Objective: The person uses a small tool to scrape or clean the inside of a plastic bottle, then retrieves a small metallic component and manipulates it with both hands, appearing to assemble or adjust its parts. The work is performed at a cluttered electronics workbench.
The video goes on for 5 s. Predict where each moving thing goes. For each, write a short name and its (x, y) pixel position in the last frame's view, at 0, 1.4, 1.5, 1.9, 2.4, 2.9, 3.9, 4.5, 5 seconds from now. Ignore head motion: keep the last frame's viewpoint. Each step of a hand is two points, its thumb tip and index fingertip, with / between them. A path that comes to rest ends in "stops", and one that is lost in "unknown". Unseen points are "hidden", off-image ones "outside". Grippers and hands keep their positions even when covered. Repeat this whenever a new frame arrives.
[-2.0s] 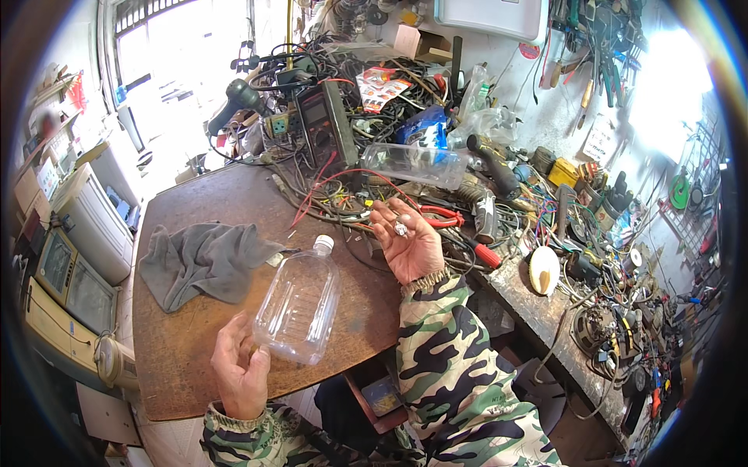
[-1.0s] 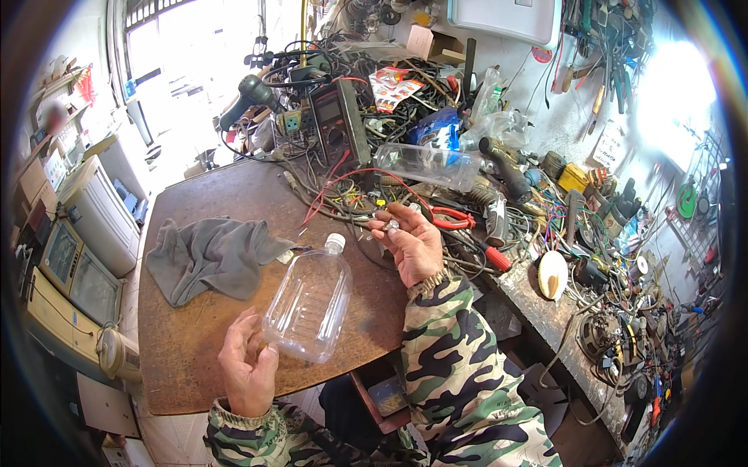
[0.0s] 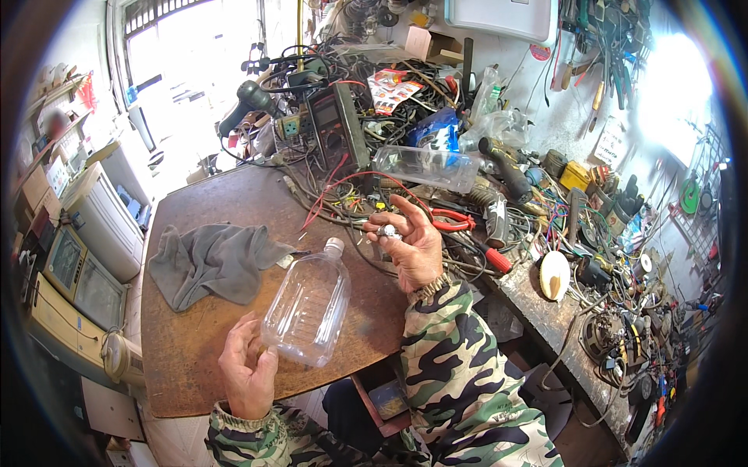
small round metal and white component: (388, 231) (387, 231) (385, 232) (384, 233) (381, 235) (380, 235) (373, 242) (368, 246) (365, 248)
right hand: (380, 237)/(393, 198) (381, 239)/(389, 200) (381, 240)/(387, 200) (383, 245)/(382, 202) (380, 246)/(377, 204) (378, 246)/(375, 205) (373, 251)/(367, 223) (365, 252)/(357, 236) (365, 253)/(358, 237)

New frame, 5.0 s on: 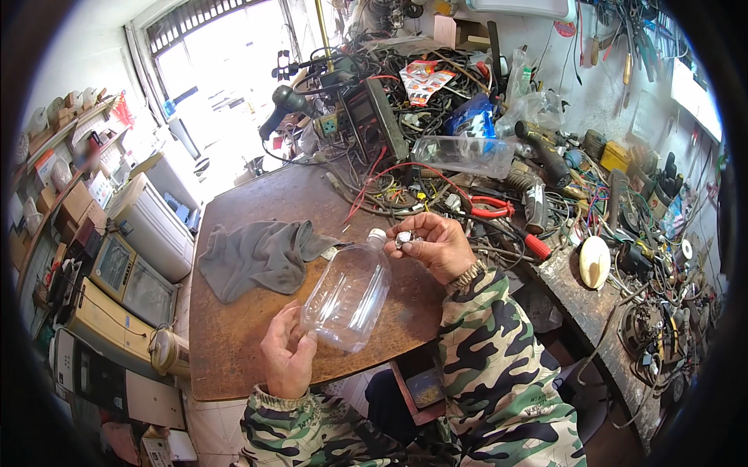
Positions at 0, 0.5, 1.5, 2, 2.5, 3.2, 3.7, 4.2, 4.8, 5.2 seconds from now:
small round metal and white component: (404, 237) (408, 231) (406, 233) (406, 233) (407, 233) (405, 232) (403, 241) (409, 234) (416, 225) (416, 224)
right hand: (404, 242)/(397, 226) (409, 239)/(405, 221) (404, 239)/(402, 223) (404, 239)/(401, 223) (405, 241)/(402, 224) (405, 240)/(401, 223) (404, 247)/(401, 237) (416, 236)/(413, 224) (416, 233)/(407, 211) (411, 232)/(407, 213)

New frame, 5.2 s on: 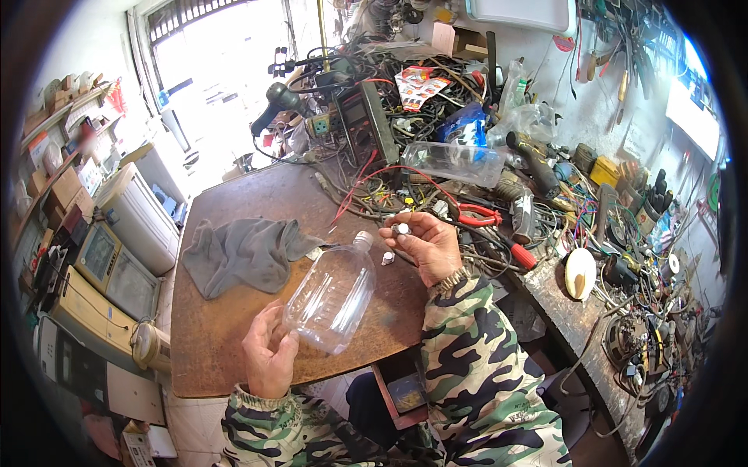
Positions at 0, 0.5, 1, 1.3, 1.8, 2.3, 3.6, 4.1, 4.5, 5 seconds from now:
right hand: (397, 236)/(394, 217) (394, 238)/(393, 221) (391, 235)/(402, 221) (395, 231)/(407, 221) stops

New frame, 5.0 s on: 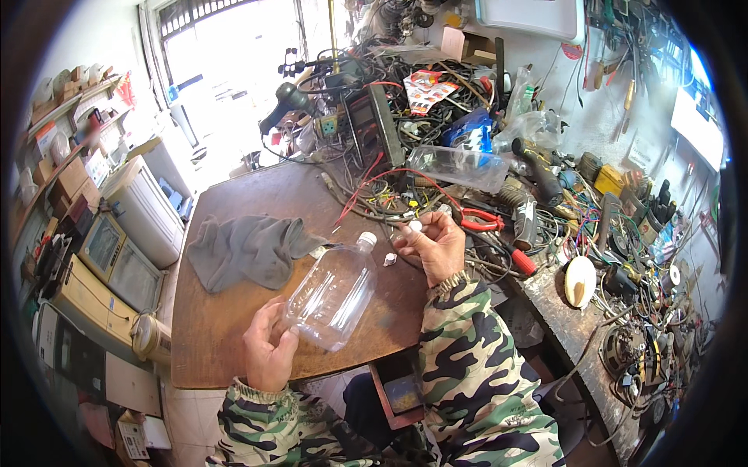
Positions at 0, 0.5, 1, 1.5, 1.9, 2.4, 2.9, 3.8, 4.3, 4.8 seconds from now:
small round metal and white component: (415, 226) (394, 248) (398, 253) (399, 251) hidden hidden hidden hidden hidden hidden
right hand: (403, 228)/(414, 223) (394, 255)/(400, 243) (393, 263)/(394, 245) (395, 259)/(397, 242) (394, 262)/(396, 246) (394, 264)/(394, 247) (398, 244)/(401, 239) (396, 244)/(403, 251) (392, 270)/(387, 246) (386, 269)/(382, 254)

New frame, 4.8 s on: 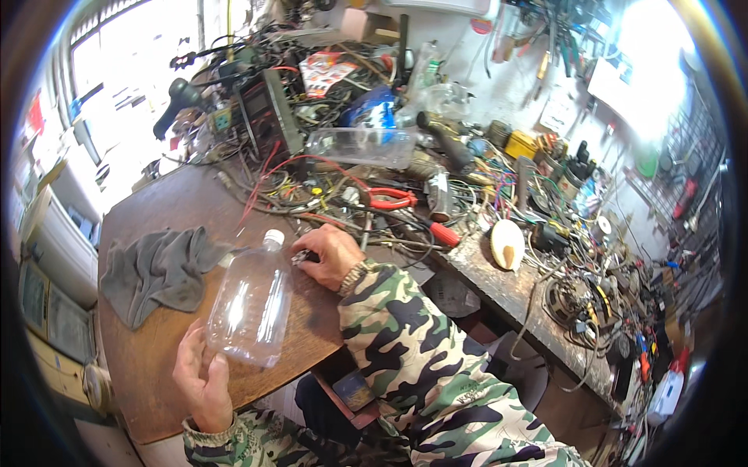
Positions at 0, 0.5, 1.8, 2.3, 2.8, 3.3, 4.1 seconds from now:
reddish wooden drawer: (348, 388) (348, 388) (384, 354) hidden hidden hidden hidden
left hand: (216, 361)/(203, 327) (208, 347)/(199, 316) (216, 353)/(201, 319) (218, 354)/(202, 320) (224, 352)/(206, 321) (231, 340)/(214, 312) (231, 382)/(201, 343)
right hand: (301, 265)/(294, 250) (320, 221)/(319, 211) (449, 348)/(446, 348) (390, 294)/(395, 297) (388, 380)/(384, 384) (362, 392)/(368, 404) (397, 104)/(407, 110)

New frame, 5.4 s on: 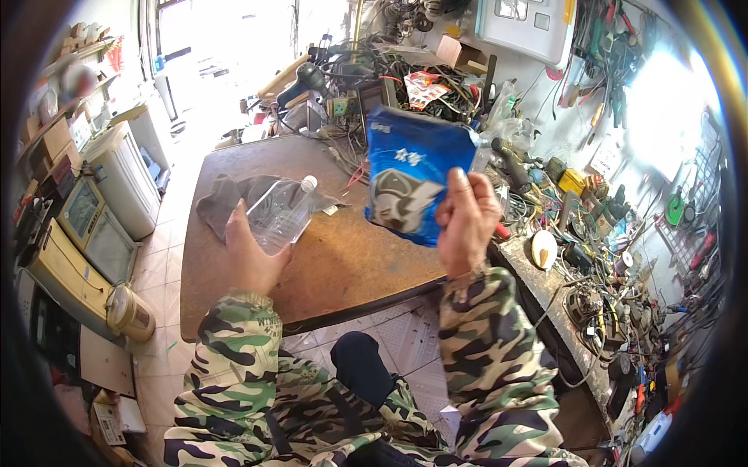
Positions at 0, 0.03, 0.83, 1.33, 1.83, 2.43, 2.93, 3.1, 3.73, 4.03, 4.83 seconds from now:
small round metal and white component: hidden hidden hidden hidden hidden hidden hidden hidden (362, 382) (360, 383) (343, 373)
blue and white plastic pouch: (418, 175) (406, 179) (361, 221) (352, 225) stops
short thin wire: hidden hidden hidden hidden hidden (448, 280) (336, 381) (339, 371) hidden hidden hidden
left hand: (283, 244)/(239, 201) (283, 247)/(238, 203) (280, 250)/(249, 209) (270, 248)/(247, 208) (256, 248)/(233, 211) (274, 261)/(258, 235) (317, 348)/(334, 350) (311, 354)/(326, 346) (344, 388)/(340, 373) (358, 390)/(353, 377) (334, 378)/(329, 364)
right hand: (457, 169)/(453, 181) (440, 179)/(438, 191) (384, 265)/(383, 252) (474, 426)/(457, 391) (479, 258)/(481, 258) (452, 291)/(448, 291) (351, 391)/(350, 386) (354, 384)/(351, 386) (403, 357)/(358, 355) (399, 361)/(360, 354) (369, 376)/(358, 362)

